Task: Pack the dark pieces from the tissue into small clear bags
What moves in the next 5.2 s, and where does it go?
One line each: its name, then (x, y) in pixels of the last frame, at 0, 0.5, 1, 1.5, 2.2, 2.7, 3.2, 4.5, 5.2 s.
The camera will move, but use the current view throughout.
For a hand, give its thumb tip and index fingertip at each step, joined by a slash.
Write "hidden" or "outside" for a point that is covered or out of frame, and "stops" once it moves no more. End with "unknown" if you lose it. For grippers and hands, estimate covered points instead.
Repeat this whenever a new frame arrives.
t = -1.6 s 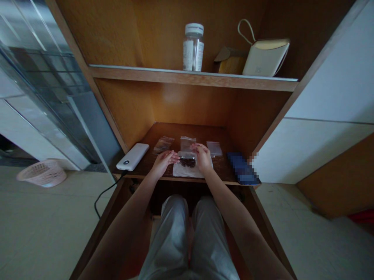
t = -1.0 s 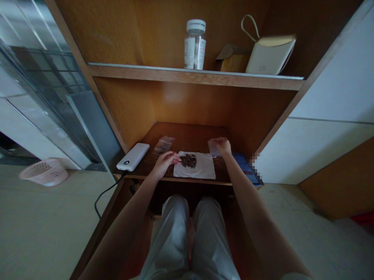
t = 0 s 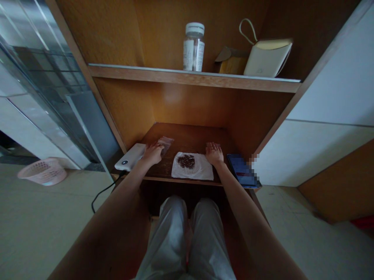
small clear zip bag: (165, 144) (164, 144) (167, 141) (168, 145) (173, 156) (171, 160) (172, 160) (175, 152) (175, 153)
left hand: (163, 153)/(164, 150) (160, 156)/(161, 157) (165, 139)/(164, 139) (159, 145)/(162, 147) (170, 155)/(171, 149) (172, 158)/(172, 158) (174, 160)/(173, 160) (174, 160)/(176, 155) (175, 166)/(179, 158)
right hand: (207, 148)/(208, 143) (207, 149)/(208, 143) (207, 147)/(209, 142) (209, 146)/(209, 142) (182, 157)/(182, 159) (175, 159)/(173, 159) (177, 158)/(176, 161) (179, 148)/(179, 152) (178, 152)/(176, 157)

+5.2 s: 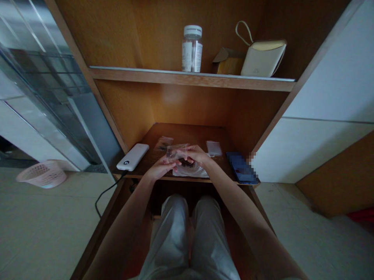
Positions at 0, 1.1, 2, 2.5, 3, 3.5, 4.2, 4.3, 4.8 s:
small clear zip bag: (176, 152) (173, 151) (185, 156) (183, 155) (180, 154) (181, 150) (182, 155) stops
left hand: (176, 165)/(180, 157) (170, 155)/(171, 151) (188, 160)/(188, 155) (184, 158)/(183, 153) (179, 159)/(178, 151) (176, 156)/(179, 152) (176, 156)/(178, 155) stops
right hand: (178, 151)/(177, 156) (194, 141)/(190, 144) (201, 146)/(195, 144) (201, 146)/(195, 146) (188, 152)/(187, 153) (193, 150)/(191, 152) stops

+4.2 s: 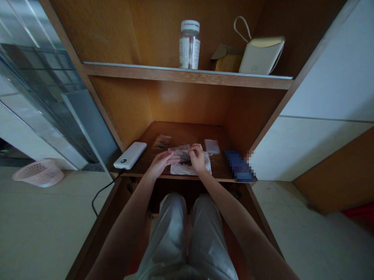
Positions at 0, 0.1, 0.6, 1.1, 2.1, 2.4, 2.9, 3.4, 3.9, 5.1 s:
small clear zip bag: (179, 153) (179, 153) (182, 152) (182, 148) (181, 160) (181, 160) (180, 161) (180, 166) (181, 166) (181, 160)
right hand: (191, 150)/(191, 153) (191, 151)/(191, 154) (192, 150)/(191, 152) (192, 147)/(191, 146) (186, 152)/(185, 157) (186, 153)/(185, 157) (183, 154)/(183, 157) (180, 156)/(179, 158) (179, 157)/(178, 160) (187, 150)/(186, 152)

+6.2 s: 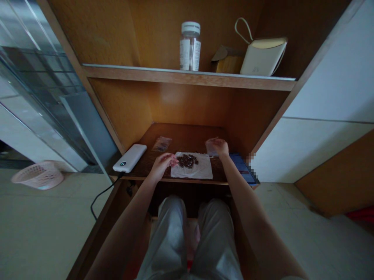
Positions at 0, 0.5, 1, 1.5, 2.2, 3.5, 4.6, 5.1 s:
small clear zip bag: (162, 144) (162, 144) (162, 144) (162, 144) (166, 143) hidden (174, 155) (174, 158)
left hand: (174, 155)/(175, 157) (175, 156)/(176, 158) (163, 148)/(165, 146) (166, 149)/(169, 148) (166, 149)/(168, 148) unknown

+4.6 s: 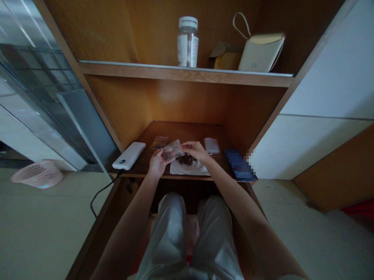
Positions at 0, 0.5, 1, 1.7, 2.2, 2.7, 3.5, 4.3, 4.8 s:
small clear zip bag: (172, 151) (172, 154) (171, 156) (172, 156) (173, 157) (173, 156) (174, 154) (178, 149) (179, 148)
left hand: (165, 150)/(165, 149) (171, 156)/(171, 155) (173, 153)/(172, 154) (175, 154)/(174, 154) (174, 154)/(174, 155) (173, 155)/(175, 157) (172, 153)/(172, 155) (178, 156)/(175, 142) (177, 151)/(176, 143)
right hand: (180, 148)/(179, 149) (176, 151)/(173, 152) (174, 155)/(173, 156) (176, 154)/(172, 155) (176, 156)/(172, 155) (176, 156)/(171, 152) (181, 150)/(178, 151) (182, 142)/(183, 148) (189, 142)/(188, 144)

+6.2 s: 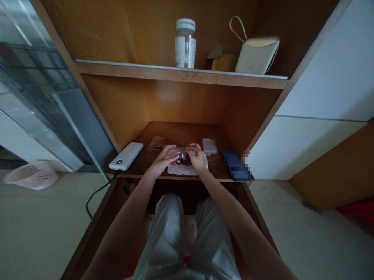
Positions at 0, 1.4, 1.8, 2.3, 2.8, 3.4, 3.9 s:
small clear zip bag: (178, 154) (178, 159) (178, 153) (179, 162) stops
left hand: (178, 156)/(176, 147) (170, 151)/(176, 153) (175, 155)/(173, 157) (176, 155)/(176, 155) (177, 156)/(176, 157) (175, 155)/(178, 155) (178, 157)/(178, 157)
right hand: (188, 148)/(186, 152) (189, 151)/(187, 153) (186, 150)/(185, 149) (182, 155)/(181, 157) (182, 153)/(181, 156) (184, 151)/(181, 154) (179, 156)/(177, 156)

